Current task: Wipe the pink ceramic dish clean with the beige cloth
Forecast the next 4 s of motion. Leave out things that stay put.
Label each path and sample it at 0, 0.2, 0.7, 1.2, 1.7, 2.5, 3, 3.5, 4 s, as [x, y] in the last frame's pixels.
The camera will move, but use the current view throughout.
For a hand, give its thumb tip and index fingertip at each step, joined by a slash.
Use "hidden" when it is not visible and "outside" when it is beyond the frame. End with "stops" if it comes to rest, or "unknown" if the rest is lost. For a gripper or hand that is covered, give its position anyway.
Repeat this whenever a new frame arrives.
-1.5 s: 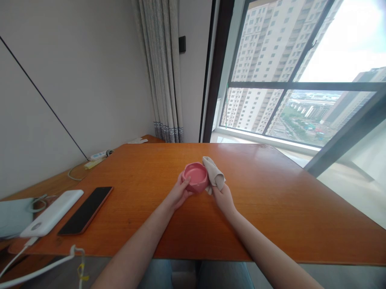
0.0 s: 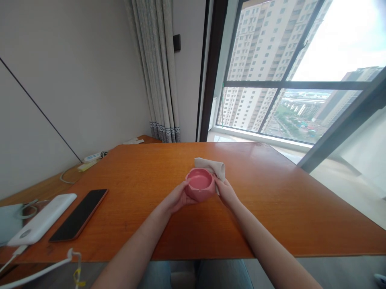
pink ceramic dish: [200, 185] [196, 179] [188, 172] [188, 183] [183, 177] [194, 191] [184, 177] [185, 172] [194, 183]
beige cloth: [212, 168] [211, 168] [206, 164] [199, 166] [200, 170] [196, 169] [201, 167] stops
left hand: [191, 179]/[199, 181] [190, 178]/[193, 176] [186, 175]/[185, 169] [183, 174]/[186, 170] [176, 170]/[179, 167] [186, 178]/[193, 177] [178, 172]/[182, 169] [181, 174]/[179, 171] [187, 177]/[192, 176]
right hand: [212, 174]/[207, 171] [209, 174]/[205, 170] [200, 171]/[198, 163] [198, 173]/[194, 168] [194, 178]/[191, 171] [200, 175]/[194, 173] [196, 177]/[193, 173] unknown

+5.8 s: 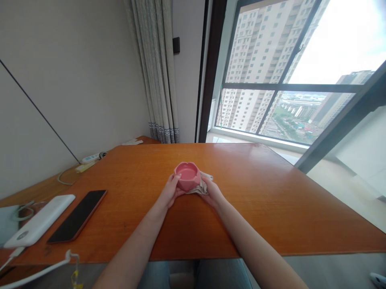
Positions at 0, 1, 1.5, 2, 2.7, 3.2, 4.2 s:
beige cloth: [201, 185] [195, 187] [194, 187] [204, 184] [203, 183] [202, 181] [236, 190]
left hand: [182, 174]/[183, 173] [172, 172]/[177, 172] [176, 174]/[178, 172] [187, 178]/[189, 179] [188, 177]/[187, 175] [184, 175]/[184, 175] [184, 176]/[188, 172]
right hand: [199, 176]/[196, 173] [196, 179]/[191, 178] [194, 178]/[190, 177] [201, 174]/[198, 174] [201, 175]/[198, 171] [199, 177]/[200, 172] [239, 187]/[235, 183]

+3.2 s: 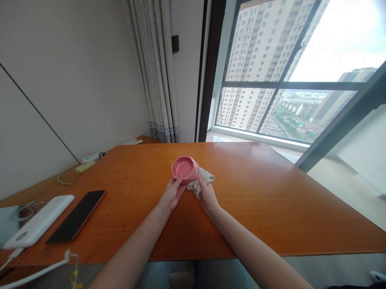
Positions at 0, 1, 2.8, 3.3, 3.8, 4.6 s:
pink ceramic dish: [185, 170] [188, 170] [241, 167] stops
beige cloth: [201, 181] [236, 190] [254, 198] stops
left hand: [183, 175]/[183, 175] [183, 176]/[187, 172] [197, 198]/[196, 200] [196, 198]/[196, 201] [191, 197]/[194, 198] [190, 197]/[195, 197]
right hand: [198, 177]/[199, 172] [239, 187]/[235, 183] [247, 165]/[247, 167] [240, 160]/[245, 160] [178, 196]/[172, 189] [179, 196]/[174, 191]

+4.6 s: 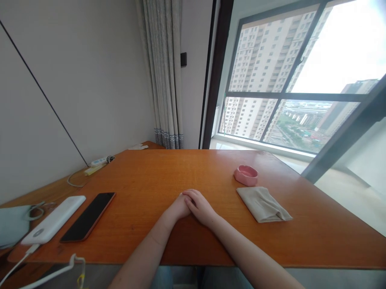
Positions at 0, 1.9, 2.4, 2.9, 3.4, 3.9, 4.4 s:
pink ceramic dish: [246, 175] [153, 180] [137, 186] stops
beige cloth: [263, 205] [263, 205] [263, 205] [263, 205] [263, 203] [190, 198] [139, 216]
left hand: [196, 202]/[202, 202] [188, 222]/[192, 220] unknown
right hand: [186, 200]/[182, 195] [149, 191]/[157, 184] [131, 199]/[142, 190] [133, 203]/[144, 180] [250, 205]/[251, 206] [195, 206]/[193, 204] [156, 210]/[160, 200]

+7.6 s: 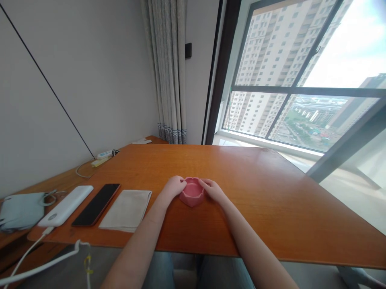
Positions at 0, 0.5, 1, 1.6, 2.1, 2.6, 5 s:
pink ceramic dish: [192, 192] [197, 188] [196, 189] [196, 189] [196, 189] [196, 191] [192, 169]
beige cloth: [127, 210] [127, 210] [127, 210] [125, 215] [193, 167] [201, 185] [194, 176]
left hand: [185, 183]/[185, 189] [189, 181]/[188, 186] [192, 177]/[191, 174] [189, 174]/[191, 181] unknown
right hand: [200, 181]/[197, 183] [204, 180]/[199, 179] [154, 186]/[157, 179] [128, 207]/[132, 200] [199, 162]/[196, 161] [210, 194]/[202, 185] [194, 182]/[188, 175]

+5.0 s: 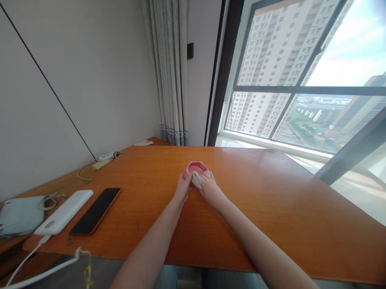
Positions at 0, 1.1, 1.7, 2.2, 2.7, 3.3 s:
pink ceramic dish: [197, 173] [201, 173] [197, 180] [207, 171] [198, 175] [203, 172]
beige cloth: [198, 180] [201, 182] [204, 187] [207, 179] [203, 184] [206, 181]
right hand: [198, 186]/[192, 178] [203, 184]/[199, 184] [205, 185]/[200, 187] [207, 180]/[204, 182] [205, 183]/[200, 186] [205, 181]/[204, 183]

